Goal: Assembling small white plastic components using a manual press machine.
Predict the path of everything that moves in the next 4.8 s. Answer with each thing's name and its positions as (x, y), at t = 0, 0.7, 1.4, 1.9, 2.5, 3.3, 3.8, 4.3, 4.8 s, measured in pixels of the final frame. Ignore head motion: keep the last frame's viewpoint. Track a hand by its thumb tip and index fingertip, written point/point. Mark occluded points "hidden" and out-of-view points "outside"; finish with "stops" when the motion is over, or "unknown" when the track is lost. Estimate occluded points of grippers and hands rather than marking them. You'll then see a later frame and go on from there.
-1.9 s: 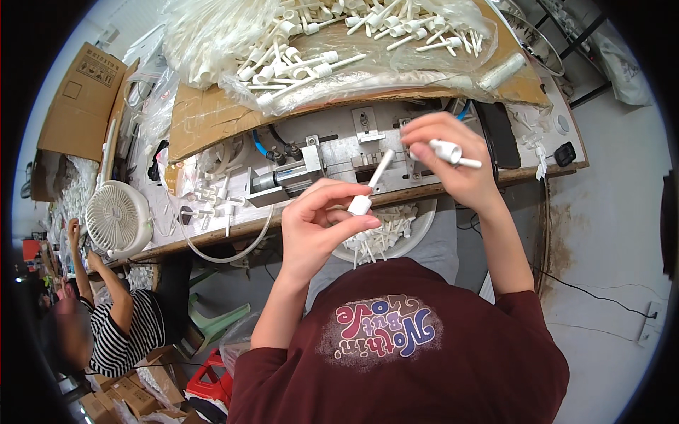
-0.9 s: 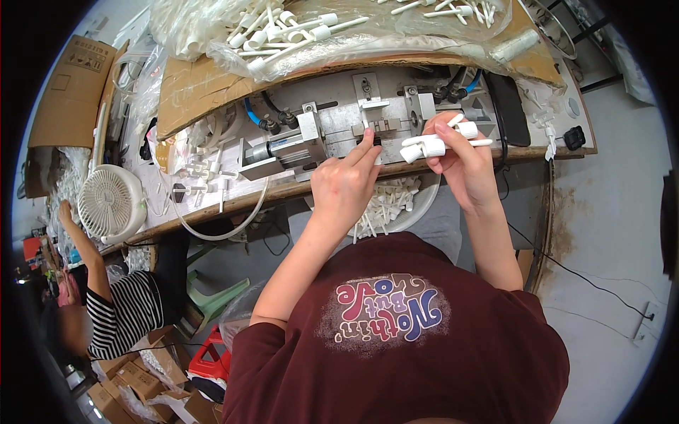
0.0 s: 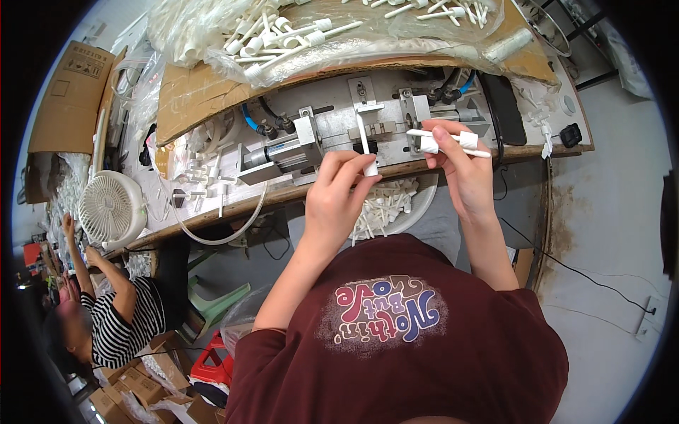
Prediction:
white plastic applicator wand: hidden (428, 162) (375, 152) (367, 141) (366, 141) hidden hidden hidden hidden
white plastic applicator wand: (451, 148) (449, 181) (426, 171) (432, 155) (408, 164) (363, 166) (372, 170) (367, 148) (367, 139)
white plastic applicator wand: hidden hidden hidden hidden hidden hidden (279, 40) (342, 25) (340, 30)
left hand: (373, 177)/(371, 158) (375, 172)/(372, 154) (381, 185)/(380, 165) (373, 172)/(374, 154) (405, 205)/(401, 171) (367, 199)/(365, 179) (372, 203)/(372, 184) (372, 179)/(370, 162) (370, 172)/(371, 154)
right hand: (437, 132)/(425, 125) (412, 158)/(413, 139) (402, 151)/(402, 133) (411, 163)/(421, 129) (392, 180)/(403, 134) (249, 72)/(241, 28) (286, 45)/(269, 26) (359, 27)/(352, 15) (362, 28)/(349, 13)

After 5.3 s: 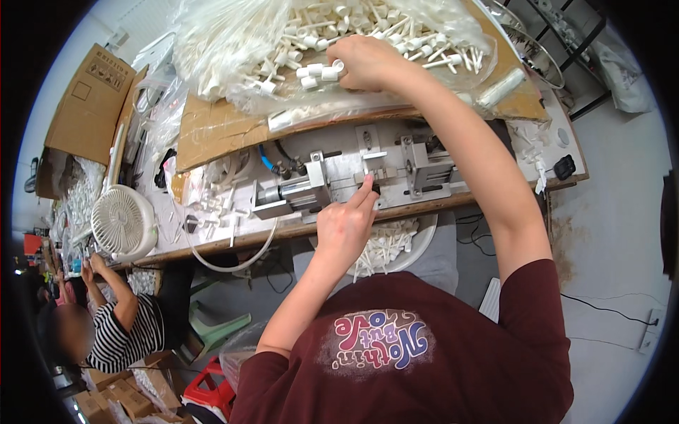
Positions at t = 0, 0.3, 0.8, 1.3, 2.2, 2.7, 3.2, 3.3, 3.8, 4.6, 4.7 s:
white plastic applicator wand: (370, 183) (369, 180) (382, 222) hidden hidden hidden hidden hidden hidden hidden hidden
white plastic applicator wand: hidden hidden hidden hidden hidden (402, 186) (384, 197) (379, 193) (368, 179) (372, 190) (372, 190)
white plastic applicator wand: hidden hidden hidden hidden hidden (413, 204) (401, 215) (406, 212) (419, 199) (398, 213) (396, 213)
white plastic applicator wand: (333, 70) (348, 36) (351, 54) (403, 31) (441, 187) (427, 203) (408, 219) (412, 221) (431, 198) (417, 209) (416, 207)
left hand: (372, 213)/(372, 198) (372, 211)/(372, 198) (386, 246)/(384, 227) (374, 215)/(364, 177) (373, 212)/(373, 194) (373, 209)/(374, 193) (382, 219)/(378, 193) (379, 218)/(377, 195) (374, 210)/(375, 195) (395, 237)/(397, 207) (393, 235)/(394, 209)
right hand: (350, 77)/(336, 61) (343, 52)/(346, 39) (342, 61)/(341, 44) (380, 43)/(377, 20) (412, 177)/(416, 158) (410, 194)/(405, 176) (396, 210)/(389, 193) (400, 206)/(394, 188) (415, 195)/(417, 184) (404, 205)/(405, 193) (403, 203)/(404, 191)

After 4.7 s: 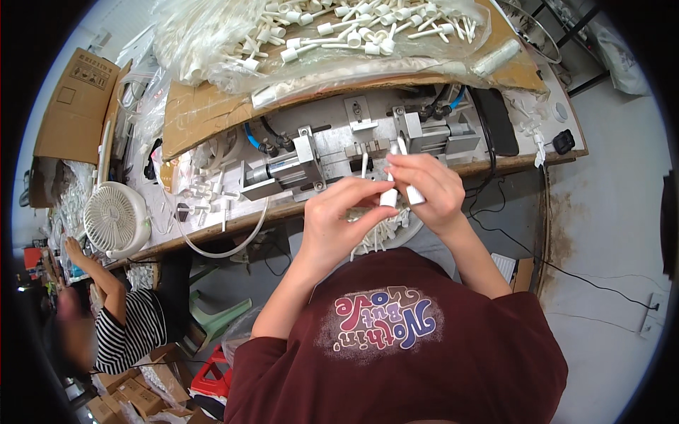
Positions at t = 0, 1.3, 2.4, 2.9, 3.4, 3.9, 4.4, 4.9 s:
white plastic applicator wand: (390, 189) (362, 175) hidden hidden hidden hidden hidden hidden
white plastic applicator wand: (411, 181) (372, 167) (361, 171) (373, 187) hidden hidden hidden hidden
white plastic applicator wand: hidden hidden (305, 73) (306, 155) (350, 189) (366, 168) (359, 155) (368, 191)
white plastic applicator wand: hidden hidden (280, 73) (319, 181) (341, 171) (329, 174) (336, 168) (351, 170)
left hand: (388, 212)/(388, 184) (322, 90)/(323, 65) (300, 73)/(316, 67) (306, 140)/(331, 148) (314, 158)/(363, 167) (355, 195)/(333, 149) (345, 197)/(334, 166) (355, 191)/(355, 173)
right hand: (397, 178)/(397, 164) (380, 192)/(378, 180) (371, 197)/(372, 188) (381, 217)/(381, 200) (363, 225)/(363, 200) (380, 193)/(373, 179) (378, 188)/(374, 178) (383, 213)/(378, 202)

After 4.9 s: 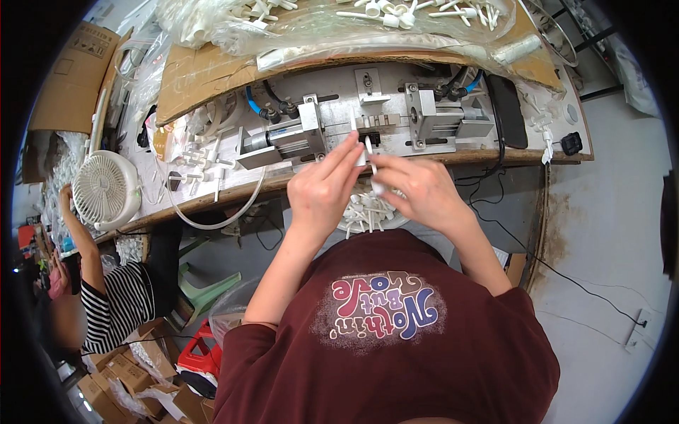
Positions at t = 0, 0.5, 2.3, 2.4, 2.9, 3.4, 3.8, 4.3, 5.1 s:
white basin of plastic parts: (365, 211) (365, 211) (377, 194) (376, 195) (371, 201) (369, 201) (369, 197) (391, 198) (391, 198)
white plastic applicator wand: (373, 167) (387, 218) hidden hidden hidden hidden hidden hidden hidden
white plastic applicator wand: (358, 143) (369, 127) hidden hidden hidden hidden hidden hidden hidden
left hand: (360, 166)/(362, 146) (373, 163)/(375, 146) (359, 216)/(356, 193) (356, 211)/(354, 189) (356, 225)/(352, 204) (357, 233)/(353, 206) (361, 237)/(361, 217) (364, 227)/(363, 200) (378, 216)/(384, 177)
right hand: (387, 192)/(383, 179) (392, 226)/(388, 214) (386, 233)/(377, 218) (383, 234)/(374, 221) (378, 239)/(369, 224) (376, 239)/(371, 223) (377, 236)/(372, 224) (442, 36)/(429, 12) (406, 10)/outside

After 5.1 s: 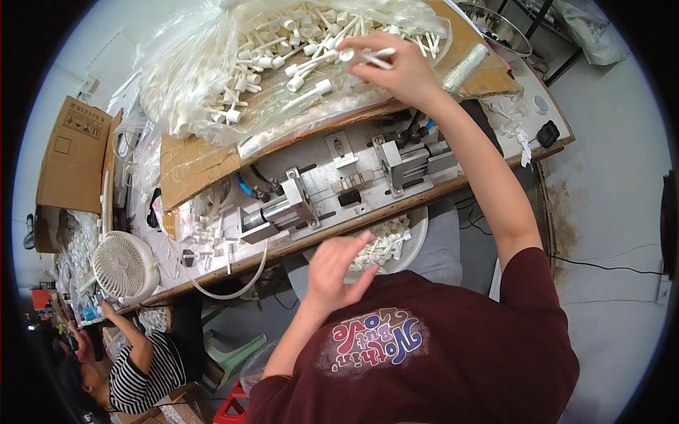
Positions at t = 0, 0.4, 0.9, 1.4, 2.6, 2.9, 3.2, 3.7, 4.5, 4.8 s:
bunch of white plastic applicator wands: (366, 56) (366, 198) (387, 208) (398, 204) (407, 145) (410, 138) hidden hidden hidden hidden
left hand: (371, 264)/(366, 232) (353, 211)/(342, 187) (357, 230)/(349, 208) (356, 223)/(356, 208) (380, 200)/(374, 198) (393, 226)/(376, 215) (396, 221)/(381, 201) (393, 228)/(383, 202) (366, 246)/(358, 229) (374, 246)/(369, 235)
right hand: (351, 71)/(338, 52) (362, 204)/(340, 188) (374, 213)/(363, 206) (393, 192)/(378, 208) (404, 118)/(395, 136) (403, 113)/(400, 129) (360, 44)/(368, 38) (348, 44)/(362, 36) (376, 20)/(376, 8) (383, 23)/(384, 11)

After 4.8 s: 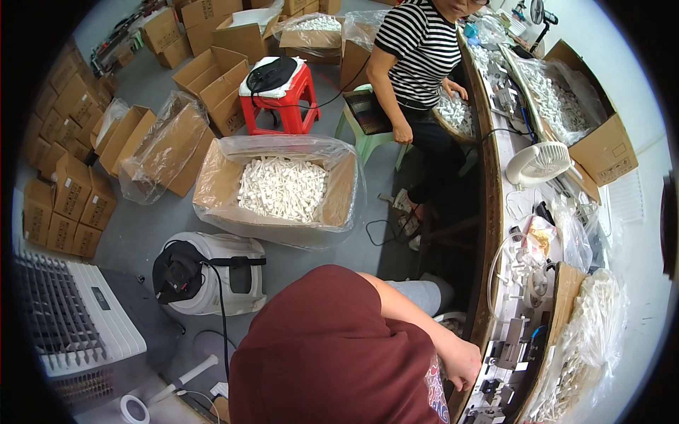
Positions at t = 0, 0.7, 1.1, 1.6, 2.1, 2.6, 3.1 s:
left hand: (455, 392)/(461, 389) (455, 392)/(457, 390) (452, 390)/(455, 388) (438, 382)/(441, 380) (424, 374)/(429, 373) (425, 373)/(427, 373) (429, 379)/(431, 378)
right hand: outside (545, 422)/outside outside (543, 415)/(546, 421) outside outside outside

